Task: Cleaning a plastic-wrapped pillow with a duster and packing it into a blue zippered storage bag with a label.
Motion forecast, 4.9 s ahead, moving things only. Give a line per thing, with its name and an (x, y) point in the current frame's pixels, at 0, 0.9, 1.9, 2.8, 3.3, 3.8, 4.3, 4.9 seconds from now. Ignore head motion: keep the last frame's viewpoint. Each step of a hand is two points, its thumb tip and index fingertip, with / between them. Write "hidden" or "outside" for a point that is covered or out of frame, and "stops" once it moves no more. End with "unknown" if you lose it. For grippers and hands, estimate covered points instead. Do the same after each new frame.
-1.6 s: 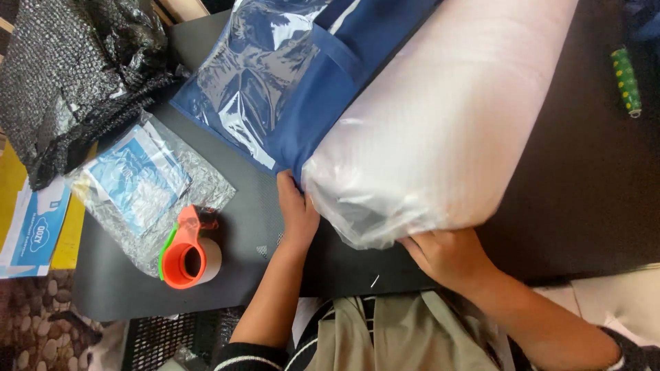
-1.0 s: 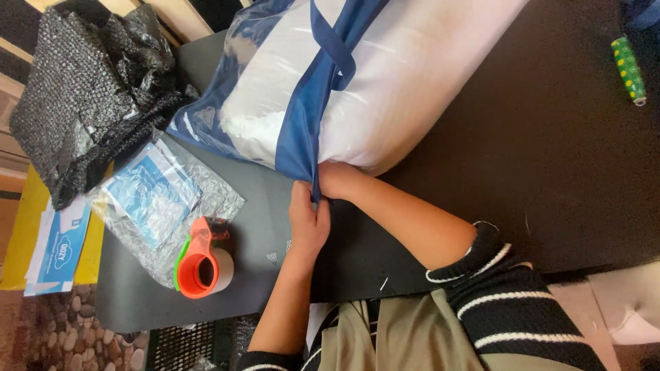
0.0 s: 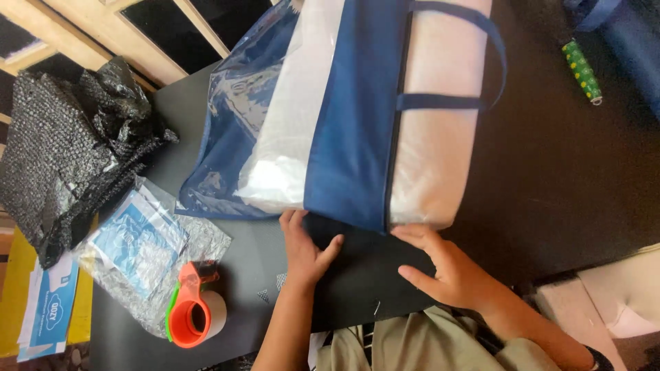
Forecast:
white plastic-wrapped pillow: (366, 103) (321, 92) (306, 97) (362, 159) (378, 204) (381, 179) (374, 121) (370, 114)
blue zippered storage bag with clear window: (315, 113) (274, 94) (285, 96) (346, 124) (376, 190) (387, 185) (381, 137) (375, 136)
left hand: (344, 239)/(309, 210) (279, 226)/(261, 218) (235, 224)/(220, 220) (205, 241)/(204, 232) (223, 315)/(221, 313) unknown
right hand: (407, 263)/(408, 229) (291, 224)/(283, 200) (395, 75)/(409, 40) (525, 143)/(509, 129) (581, 272)/(569, 245) (585, 253)/(597, 229) (562, 168)/(571, 169) (539, 173)/(570, 123)

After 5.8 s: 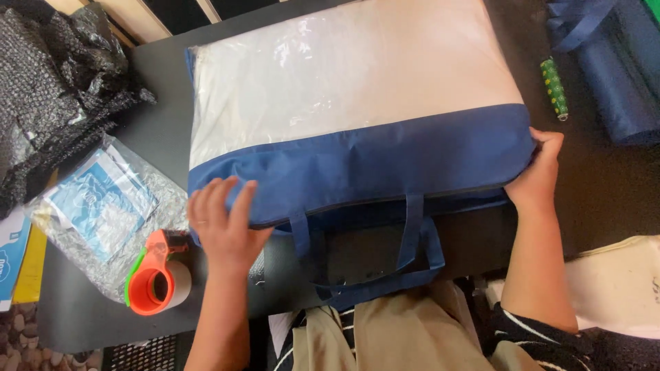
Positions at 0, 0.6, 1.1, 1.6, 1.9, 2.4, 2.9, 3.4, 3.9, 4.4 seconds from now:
blue zippered storage bag with clear window: (359, 113) (364, 103) (360, 130) (360, 127) (367, 119) (361, 120) (363, 113) (370, 121) stops
left hand: (274, 218)/(250, 185) (301, 177)/(312, 169) (327, 212)/(336, 212) (341, 216)/(342, 211) (330, 203)/(334, 199) (323, 208)/(314, 206) (229, 275)/(265, 263) (262, 322)/(285, 302) (305, 202)/(318, 184) (293, 210)/(318, 197)
right hand: (494, 159)/(534, 134) (378, 199)/(372, 191) (365, 30)/(328, 25) (376, 35)/(328, 24) (361, 68)/(333, 55) (409, 249)/(401, 257) (381, 199)/(369, 185) (397, 55)/(345, 46) (386, 91)/(345, 73) (426, 277)/(421, 295)

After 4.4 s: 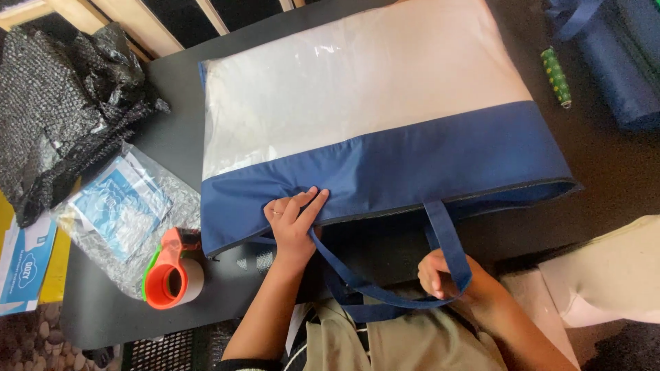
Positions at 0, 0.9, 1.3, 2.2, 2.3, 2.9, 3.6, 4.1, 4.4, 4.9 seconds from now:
blue zippered storage bag with clear window: (371, 118) (347, 85) stops
orange tape dispenser: (173, 272) (173, 272) (179, 272) (86, 258) stops
clear plastic packet of labels: (124, 216) (124, 216) (124, 216) (126, 216) (106, 213) (103, 215) (121, 208) (116, 208) (117, 206) (129, 222)
blue and white QOZY label: (118, 207) (118, 207) (118, 207) (118, 207) (118, 207) (118, 207) (118, 207) (112, 204) (112, 202) (170, 247)
left hand: (301, 203)/(325, 188) (292, 208)/(292, 170) (207, 291)/(145, 263) (190, 256)/(163, 239) (168, 250)/(165, 247) (140, 252)/(121, 243) (160, 241)/(138, 217) (165, 232)/(154, 226) (153, 227)/(157, 229) (182, 267)/(180, 275)
right hand: (436, 268)/(432, 287) (406, 197)/(403, 157) (424, 175)/(419, 167) (428, 167)/(424, 164) (429, 166)/(425, 164) (426, 169)/(422, 165) (422, 174)/(417, 166) (420, 177)/(414, 167) (417, 180)/(413, 171) (415, 189)/(409, 175)

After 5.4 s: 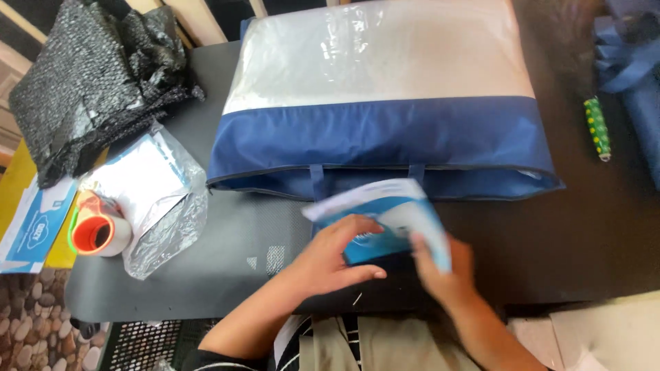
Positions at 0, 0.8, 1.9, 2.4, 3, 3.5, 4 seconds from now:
blue zippered storage bag with clear window: (378, 95) (379, 106) (367, 133) (383, 116) (391, 120) stops
blue and white QOZY label: (379, 222) (399, 220) (361, 104) (366, 94) stops
left hand: (377, 268)/(379, 230) (372, 347)/(346, 321) outside/(339, 347) (207, 210)/(206, 205) (217, 220)/(220, 226) (221, 222)/(214, 232) (204, 218)/(205, 229)
right hand: (416, 238)/(415, 244) (432, 220)/(433, 205) (329, 179)/(343, 154) (283, 251)/(279, 229) (219, 235)/(240, 229) (218, 238)/(241, 237) (224, 232)/(238, 237)

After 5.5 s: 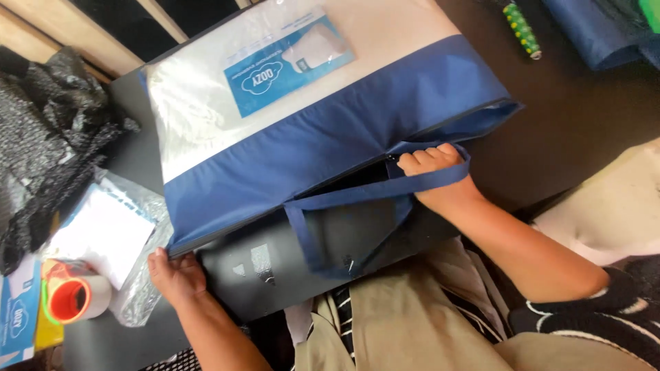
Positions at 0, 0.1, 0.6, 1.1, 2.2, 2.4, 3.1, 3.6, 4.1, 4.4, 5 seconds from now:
blue zippered storage bag with clear window: (320, 108) (322, 112) (323, 112) (316, 115) (287, 103) stops
feather duster with green handle: (510, 12) (510, 12) (510, 12) (510, 12) (230, 69) (253, 90) (269, 18) (239, 84) (307, 101) outside outside
left hand: (157, 247)/(161, 257) (158, 248)/(163, 259) (156, 253)/(163, 267) (143, 276)/(145, 284) (291, 178)/(269, 144) (293, 176)/(269, 143) (296, 177)/(269, 143) (294, 177)/(269, 143) (287, 178)/(264, 152) (287, 176)/(262, 143) (286, 176)/(262, 144)
right hand: (403, 167)/(404, 173) (422, 161)/(422, 177) (495, 141)/(486, 138) (556, 81)/(557, 70) (410, 73)/(395, 39) (373, 77)/(361, 61) (368, 47)/(370, 36) (357, 66)/(361, 57) (416, 49)/(415, 40) outside outside

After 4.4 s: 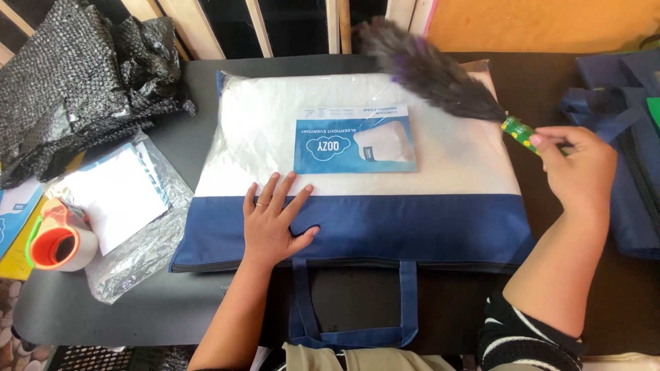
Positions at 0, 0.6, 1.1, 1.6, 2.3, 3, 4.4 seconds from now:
blue zippered storage bag with clear window: (353, 173) (353, 173) (353, 173) (353, 173) (353, 173) (353, 173) (366, 181)
feather duster with green handle: (449, 85) (463, 81) (413, 119) (453, 190) (460, 178) (490, 162) (533, 124)
left hand: (319, 225)/(311, 186) (319, 225)/(310, 186) (318, 225)/(309, 187) (317, 225)/(309, 188) (314, 225)/(306, 187) (315, 224)/(306, 185) (217, 207)/(199, 202)
right hand: (534, 139)/(537, 133) (544, 139)/(552, 131) (532, 155)/(533, 149) (594, 198)/(597, 186) (613, 204)/(624, 197) (641, 217)/(659, 210) (511, 196)/(502, 185)

